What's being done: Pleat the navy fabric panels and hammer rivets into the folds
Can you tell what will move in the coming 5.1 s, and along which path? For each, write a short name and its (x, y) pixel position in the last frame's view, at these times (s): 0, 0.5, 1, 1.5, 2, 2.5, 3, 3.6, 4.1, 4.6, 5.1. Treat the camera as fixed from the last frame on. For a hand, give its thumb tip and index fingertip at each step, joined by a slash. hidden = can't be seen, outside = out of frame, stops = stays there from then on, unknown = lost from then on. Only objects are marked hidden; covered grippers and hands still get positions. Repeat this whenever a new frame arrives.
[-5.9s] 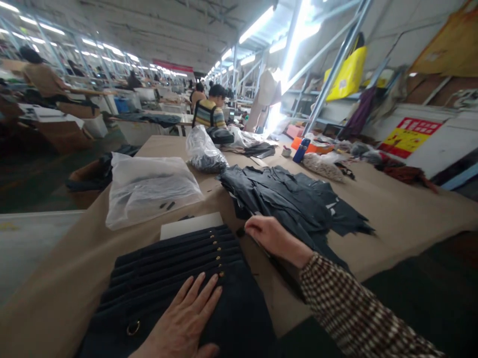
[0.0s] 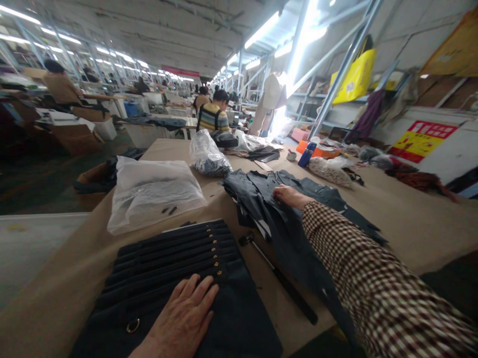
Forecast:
navy fabric panel: (278, 209) (242, 226) outside outside (185, 319) (185, 319) (185, 319) hidden hidden hidden hidden
navy fabric panel: hidden hidden hidden hidden (301, 221) (302, 221) (304, 220) (237, 243) (255, 282) hidden outside
left hand: (203, 307)/(219, 288) (204, 294)/(229, 264) (94, 357)/outside (144, 302)/(137, 313) (203, 317)/(218, 301) (202, 318)/(215, 300) (209, 307)/(219, 291) (237, 237)/(241, 238) (242, 264)/(243, 238) unknown
right hand: (278, 197)/(273, 197) (278, 194)/(273, 196) (233, 319)/(228, 308) (227, 274)/(234, 281) (246, 247)/(243, 243) (293, 204)/(295, 206) (300, 198)/(304, 202) (242, 245)/(228, 246) (265, 237)/(268, 246) unknown

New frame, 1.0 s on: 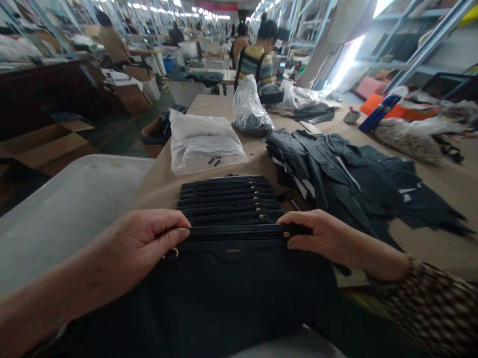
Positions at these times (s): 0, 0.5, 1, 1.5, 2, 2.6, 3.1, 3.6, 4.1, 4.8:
navy fabric panel: (232, 288) (228, 276) (234, 239) (234, 239) (234, 239) hidden hidden hidden hidden hidden
navy fabric panel: hidden hidden (362, 183) (351, 190) (366, 183) (292, 186) (328, 209) (284, 341) (226, 284) (231, 253)
left hand: (191, 233)/(187, 244) (205, 221)/(200, 227) (246, 243)/(257, 236) (245, 243)/(257, 234) (252, 236)/(261, 228) (296, 179)/(293, 185) (313, 192)/(310, 176) (236, 316)/(234, 317) (219, 231)/(212, 235) (246, 256)/(257, 242)
right hand: (283, 243)/(276, 236) (266, 219)/(272, 226) (290, 200)/(285, 196) (344, 170)/(346, 174) (366, 158)/(370, 164) (291, 193)/(277, 192) (338, 176)/(336, 188) unknown

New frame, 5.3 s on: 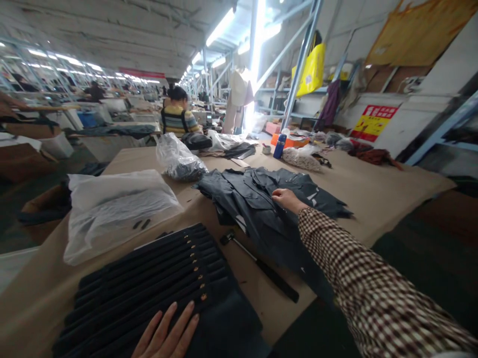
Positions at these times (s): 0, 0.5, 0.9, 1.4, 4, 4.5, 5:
navy fabric panel: (284, 211) (277, 204) (234, 227) outside (175, 350) (175, 350) hidden
navy fabric panel: hidden hidden hidden hidden (230, 197) (194, 209) outside
right hand: (273, 197)/(272, 196) (273, 187)/(269, 183) (241, 208)/(240, 207) outside/(190, 343) (241, 188)/(245, 187) (214, 197)/(217, 193) (219, 343)/(228, 347)

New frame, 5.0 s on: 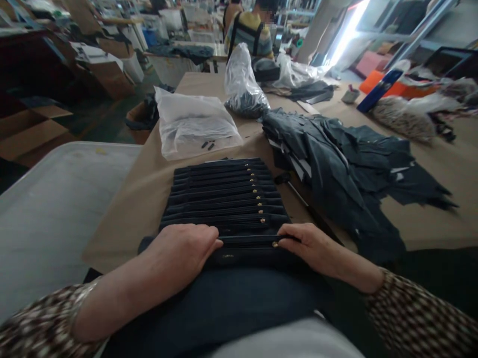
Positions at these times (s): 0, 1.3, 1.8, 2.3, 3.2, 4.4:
navy fabric panel: (224, 293) (227, 258) (241, 235) (238, 231) hidden hidden
navy fabric panel: hidden hidden (348, 159) (339, 166) (295, 185) (232, 304)
left hand: (217, 239)/(205, 252) (231, 258)/(255, 240) (242, 255)/(261, 227) (240, 243)/(261, 226) (286, 172)/(282, 177) (212, 248)/(191, 266)
right hand: (278, 240)/(281, 246) (261, 252)/(255, 253) (270, 217)/(267, 213) (335, 147)/(335, 152) (273, 200)/(265, 202) (290, 252)/(279, 238)

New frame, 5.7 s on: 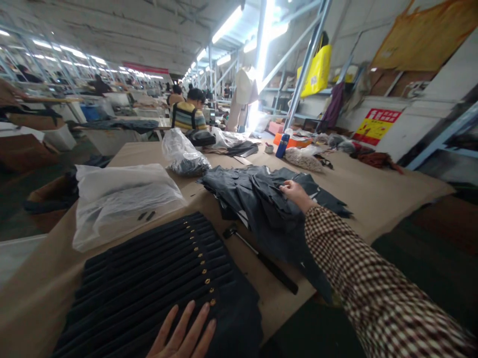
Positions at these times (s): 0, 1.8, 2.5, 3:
navy fabric panel: (282, 202) hidden outside outside

